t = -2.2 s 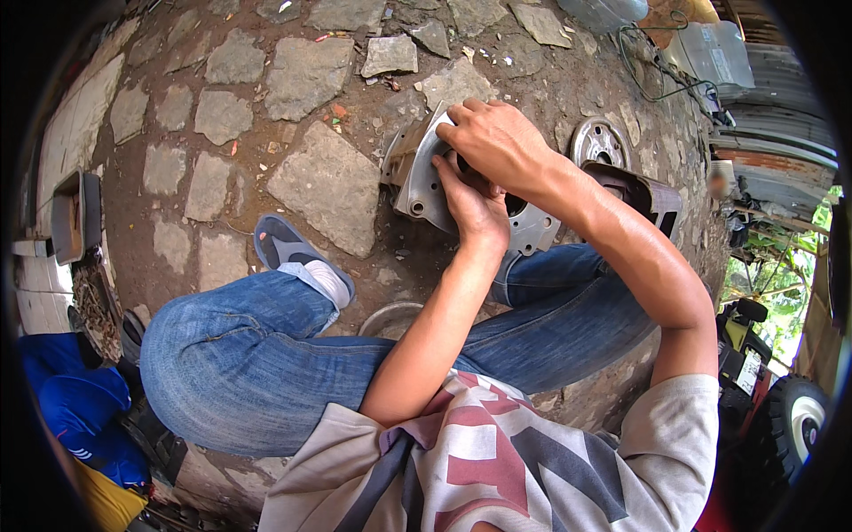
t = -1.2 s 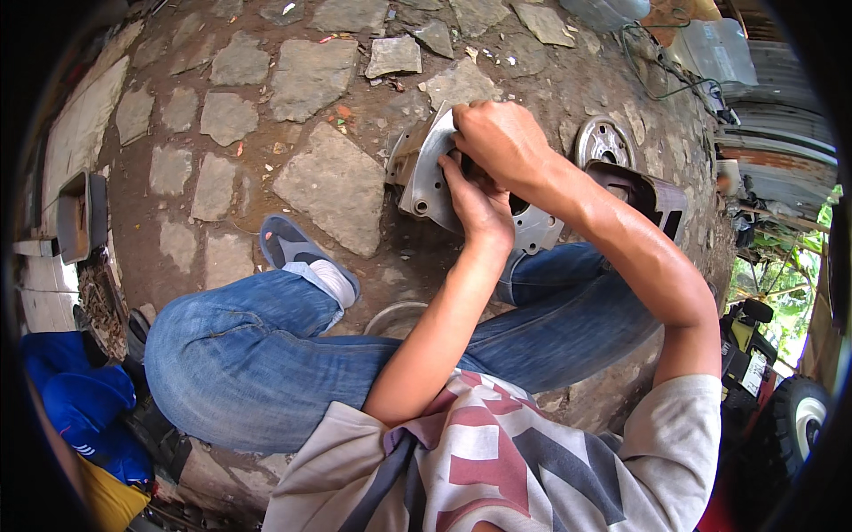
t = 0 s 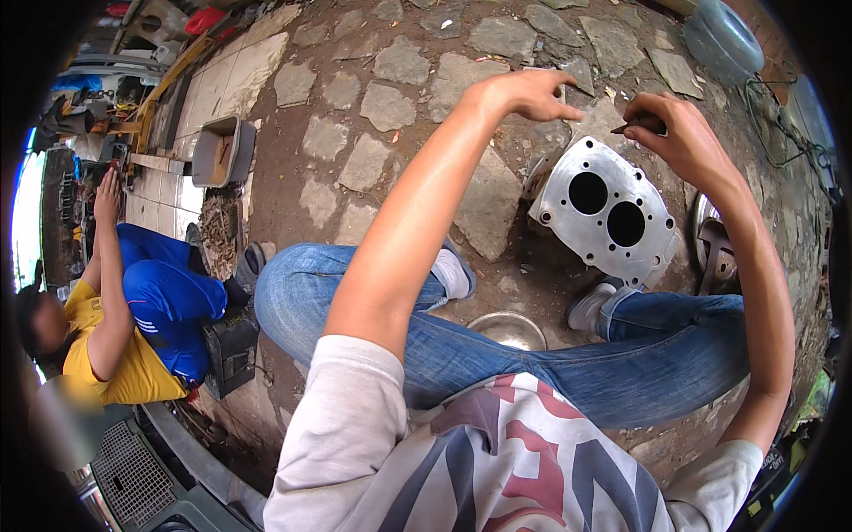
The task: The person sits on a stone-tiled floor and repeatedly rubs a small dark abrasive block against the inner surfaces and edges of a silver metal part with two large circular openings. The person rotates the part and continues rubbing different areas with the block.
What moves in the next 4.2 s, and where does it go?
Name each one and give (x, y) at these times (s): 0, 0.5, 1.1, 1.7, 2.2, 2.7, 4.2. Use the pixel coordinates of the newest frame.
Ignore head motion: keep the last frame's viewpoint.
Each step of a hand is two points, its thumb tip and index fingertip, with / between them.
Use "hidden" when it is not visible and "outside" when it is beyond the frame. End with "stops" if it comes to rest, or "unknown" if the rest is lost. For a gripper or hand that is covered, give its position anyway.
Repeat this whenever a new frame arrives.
small dark rolled abrasive (sandpaper): (646, 125) (608, 154) (591, 162) (583, 162) (589, 153) (595, 152) (598, 155)
left hand: (582, 120)/(571, 81) (472, 98)/(469, 78) (530, 177)/(545, 147) (534, 171)/(554, 137) (404, 231)/(403, 224) (398, 230)/(392, 227) (387, 223)/(390, 218)
right hand: (635, 133)/(635, 116) (600, 167)/(600, 149) (602, 175)/(599, 161) (597, 177)/(587, 152) (600, 171)/(589, 150) (594, 165)/(586, 142) (597, 165)/(593, 148)

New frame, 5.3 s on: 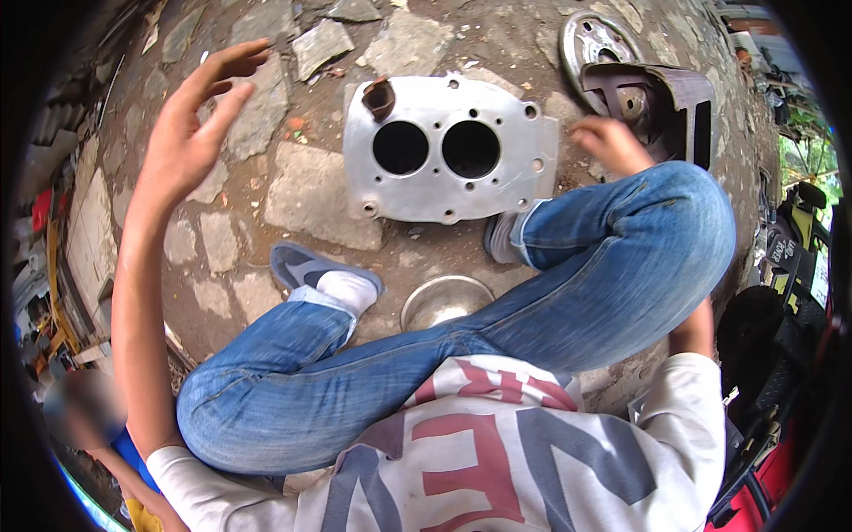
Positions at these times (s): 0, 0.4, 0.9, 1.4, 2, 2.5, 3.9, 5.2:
small dark rolled abrasive (sandpaper): (379, 98) (379, 98) (381, 100) (379, 99) (377, 97) (376, 102) (356, 119) (352, 114)
left hand: (248, 89)/(261, 43) (350, 131)/(372, 68) (363, 129)/(385, 79) (363, 118)/(386, 77) (360, 116)/(385, 77) (365, 124)/(386, 83) (379, 126)/(379, 98) (383, 122)/(382, 99)
right hand: (578, 138)/(573, 128) (534, 173)/(533, 162) (536, 157)/(541, 150) (531, 151)/(533, 146) (531, 162)/(525, 154) (547, 111)/(545, 95) (393, 131)/(375, 104) (384, 118)/(373, 102)

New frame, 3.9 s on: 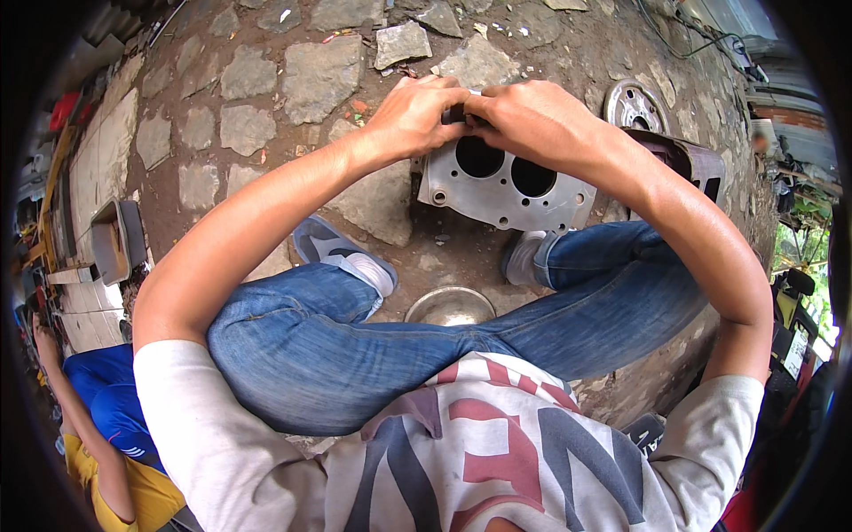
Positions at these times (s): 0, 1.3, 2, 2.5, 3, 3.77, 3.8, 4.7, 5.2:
small dark rolled abrasive (sandpaper): (455, 114) (454, 108) (456, 108) (453, 104) (454, 103) (446, 115) (447, 114) (463, 99) (489, 108)
left hand: (464, 128)/(470, 104) (467, 126)/(472, 106) (469, 128)/(466, 106) (462, 126)/(462, 105) (463, 121)/(460, 107) (466, 130)/(469, 109) (465, 130)/(468, 107) (313, 97)/(319, 72) (280, 142)/(275, 126)
right hand: (482, 135)/(472, 108) (482, 122)/(475, 105) (480, 122)/(470, 98) (485, 120)/(477, 104) (496, 128)/(478, 109) (473, 131)/(463, 106) (470, 130)/(461, 105) (470, 111)/(460, 89) (442, 84)/(422, 29)

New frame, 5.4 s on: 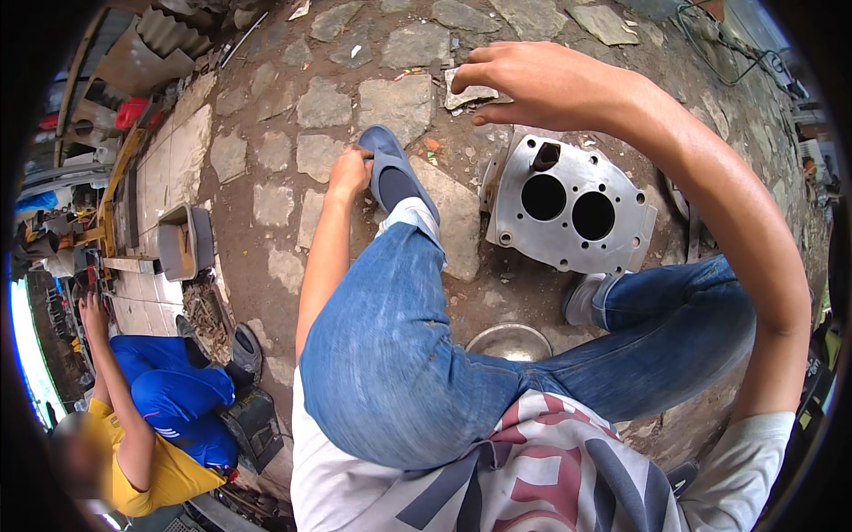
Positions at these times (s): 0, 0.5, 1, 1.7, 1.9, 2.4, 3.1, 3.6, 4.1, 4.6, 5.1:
small dark rolled abrasive (sandpaper): (546, 157) (546, 157) (546, 157) (546, 157) (534, 156) (513, 156) (533, 145) (521, 155) (516, 159) (521, 152) (516, 152)
left hand: (369, 157)/(368, 149) (351, 146)/(347, 147) (349, 151)/(343, 151) (338, 123)/(333, 108) (463, 139)/(471, 117) (526, 178)/(537, 151) (532, 163)/(536, 144) (519, 171)/(526, 157) stops

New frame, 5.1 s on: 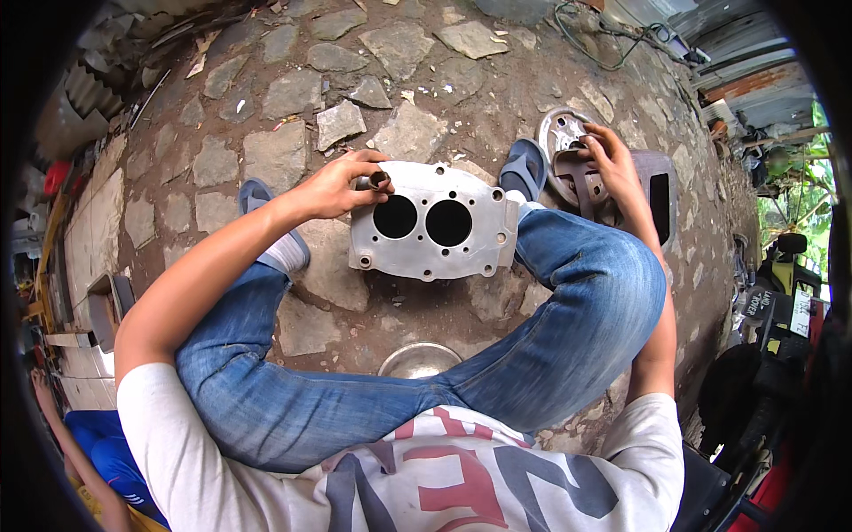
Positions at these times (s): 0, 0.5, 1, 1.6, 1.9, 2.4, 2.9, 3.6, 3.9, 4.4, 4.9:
left hand: (381, 203)/(388, 188) (393, 194)/(397, 175) (397, 199)/(404, 168) (395, 193)/(397, 164) (394, 201)/(400, 176) (395, 192)/(399, 169) (401, 196)/(407, 169) (395, 195)/(402, 169) stops
right hand: (587, 136)/(584, 125) (404, 209)/(389, 160) (392, 190)/(380, 165) (392, 188)/(388, 161) (396, 190)/(380, 172) (398, 185)/(377, 170) (393, 189)/(383, 167) (391, 195)/(387, 177) (391, 190)/(386, 174) (385, 194)/(390, 176) (387, 194)/(376, 171)

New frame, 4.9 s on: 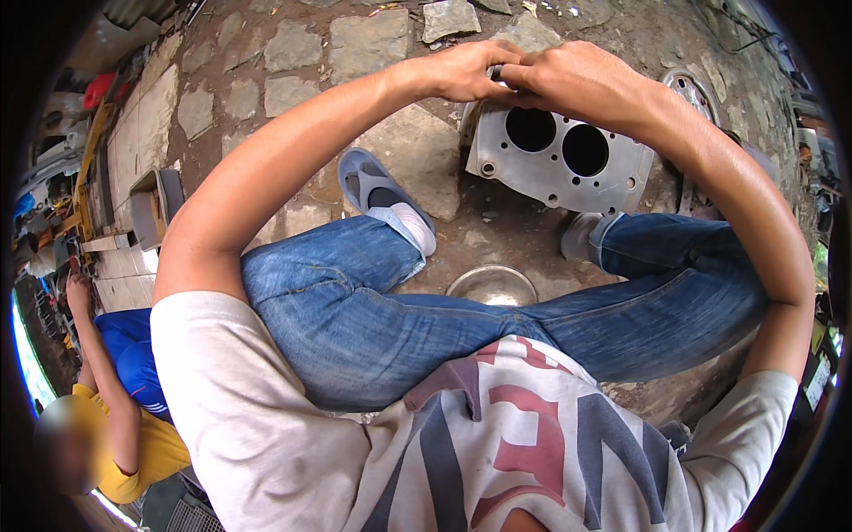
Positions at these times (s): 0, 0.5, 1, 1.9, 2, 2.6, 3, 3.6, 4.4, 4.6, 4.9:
right hand: (521, 101)/(512, 73) (530, 94)/(521, 76) (535, 91)/(529, 77) (536, 89)/(524, 70) (532, 92)/(512, 73) (529, 91)/(522, 73) (537, 93)/(515, 66) (533, 103)/(512, 77) (538, 100)/(527, 80) (529, 98)/(517, 75) (532, 99)/(518, 77)

